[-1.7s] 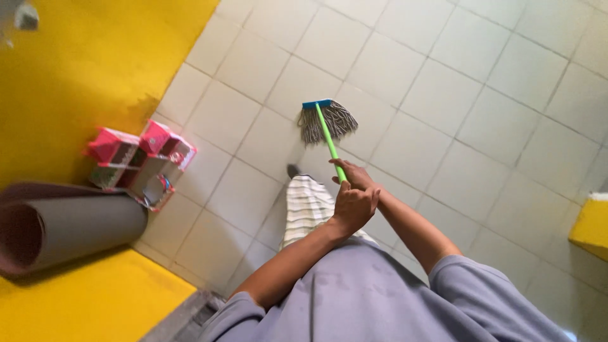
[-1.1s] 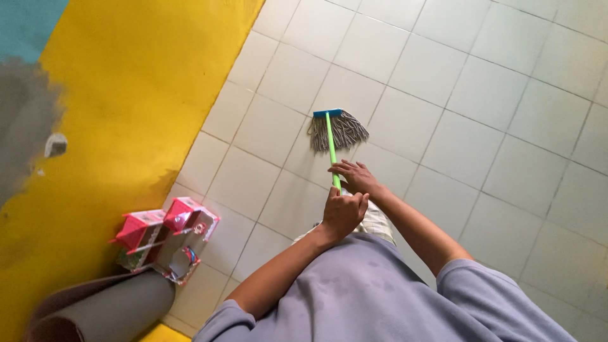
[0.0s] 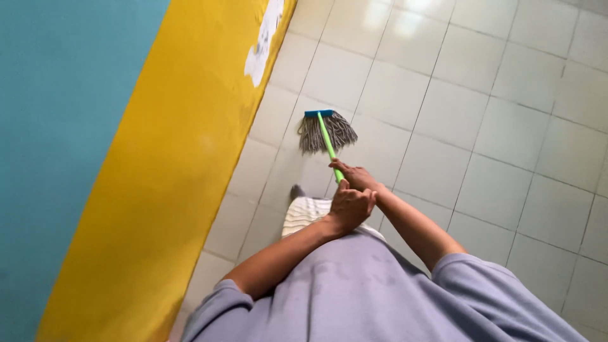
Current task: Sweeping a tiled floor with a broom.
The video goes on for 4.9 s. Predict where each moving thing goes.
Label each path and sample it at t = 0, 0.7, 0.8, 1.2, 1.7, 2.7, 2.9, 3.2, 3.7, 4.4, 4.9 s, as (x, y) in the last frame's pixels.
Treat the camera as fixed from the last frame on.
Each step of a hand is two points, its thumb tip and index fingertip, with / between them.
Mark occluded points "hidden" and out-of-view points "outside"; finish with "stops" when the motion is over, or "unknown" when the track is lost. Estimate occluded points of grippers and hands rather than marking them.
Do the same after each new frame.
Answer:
string mop with green handle and blue clamp: (324, 130) outside outside outside outside outside outside outside outside outside outside
left hand: (377, 197)/(364, 206) (364, 38)/(352, 47) (360, 18)/(348, 27) outside outside outside outside outside outside outside outside
right hand: (344, 180)/(330, 163) (335, 54)/(327, 36) (333, 40)/(323, 26) outside outside outside outside outside outside outside outside

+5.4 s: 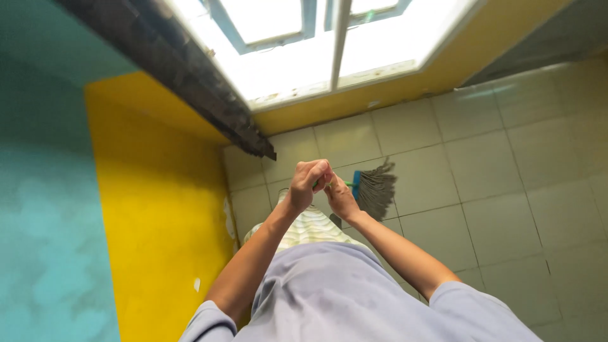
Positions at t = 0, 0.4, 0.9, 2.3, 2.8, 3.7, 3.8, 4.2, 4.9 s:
string mop with green handle and blue clamp: (361, 185) (255, 177) (251, 193) (222, 259) (254, 295) outside outside outside outside
left hand: (319, 161)/(324, 181) (241, 209)/(254, 222) (247, 225)/(258, 230) (243, 316)/(246, 322) outside outside outside outside outside
right hand: (324, 186)/(326, 173) (252, 215)/(240, 200) (265, 229)/(266, 224) (226, 285)/(238, 280) (268, 302)/(278, 300) (346, 332)/(354, 337) (323, 335)/(331, 338) outside outside

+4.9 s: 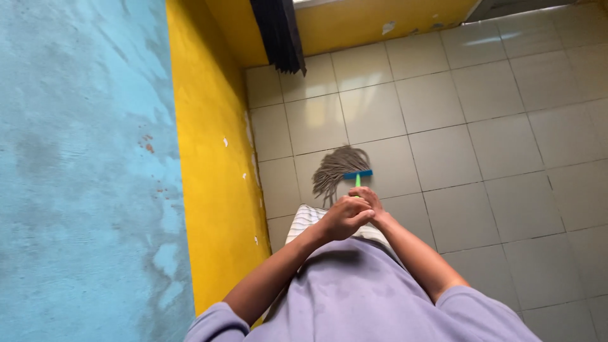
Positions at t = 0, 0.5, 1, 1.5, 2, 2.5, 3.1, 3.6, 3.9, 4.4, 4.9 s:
string mop with green handle and blue clamp: (353, 174) (453, 210) (394, 234) (337, 265) (450, 257) (421, 312) outside outside outside outside outside
left hand: (370, 210)/(361, 217) (424, 239)/(423, 245) (422, 289)/(418, 292) (386, 307)/(389, 315) (488, 330)/(469, 328) outside outside outside outside outside outside
right hand: (350, 203)/(349, 193) (408, 216)/(415, 224) (364, 251)/(370, 248) (342, 292)/(341, 290) (418, 266)/(426, 273) (376, 306)/(382, 310) outside outside outside outside outside

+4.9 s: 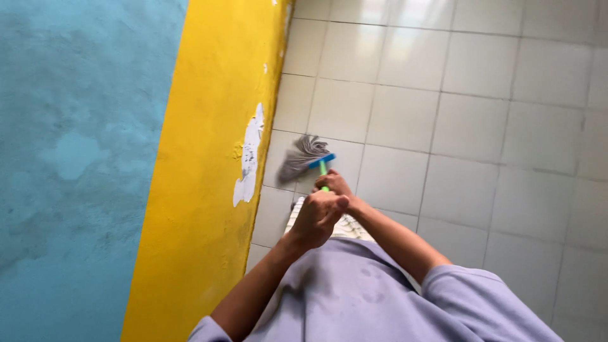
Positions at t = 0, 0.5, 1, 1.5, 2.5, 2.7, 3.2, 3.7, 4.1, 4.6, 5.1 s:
string mop with green handle and blue clamp: (317, 161) (417, 219) (272, 243) (255, 286) outside outside outside outside outside outside outside
left hand: (340, 194)/(328, 214) (364, 239)/(344, 250) (279, 308)/(263, 325) outside outside outside outside outside outside outside outside
right hand: (314, 193)/(321, 192) (367, 221)/(373, 228) (269, 257)/(280, 250) (272, 289)/(273, 287) outside/(358, 341) outside outside outside outside outside outside

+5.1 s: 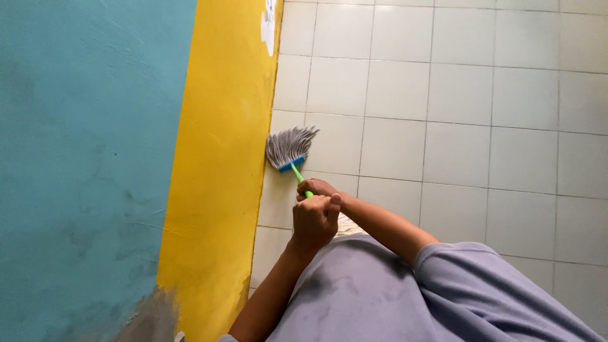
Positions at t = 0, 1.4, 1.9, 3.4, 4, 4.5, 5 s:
string mop with green handle and blue clamp: (293, 162) (412, 252) (290, 291) outside outside outside outside
left hand: (335, 194)/(328, 212) (425, 304)/(407, 309) outside outside outside outside outside
right hand: (301, 198)/(305, 196) (376, 257)/(383, 259) (300, 315)/(301, 304) (392, 335)/(395, 337) outside outside outside

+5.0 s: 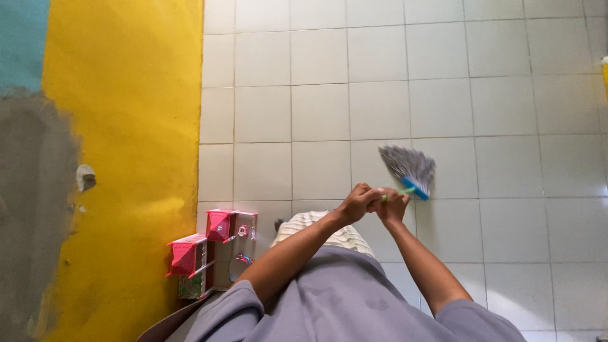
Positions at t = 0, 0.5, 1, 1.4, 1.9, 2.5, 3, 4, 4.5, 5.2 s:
string mop with green handle and blue clamp: (411, 184) (298, 195) (167, 209) (202, 220) (318, 239) (389, 215) (397, 146) (393, 39) outside outside
left hand: (382, 190)/(369, 207) (287, 225)/(291, 230) (209, 256)/(211, 266) (241, 278)/(233, 285) (339, 292)/(334, 296) (396, 281)/(389, 268) (404, 196)/(402, 191) (395, 91)/(388, 89) (411, 25)/(398, 27) outside
right hand: (372, 192)/(377, 198) (285, 214)/(293, 214) (204, 243)/(204, 237) (223, 246)/(229, 240) (319, 254)/(323, 248) (366, 236)/(364, 228) (390, 189)/(386, 171) (389, 93)/(383, 79) (409, 25)/(400, 12) outside

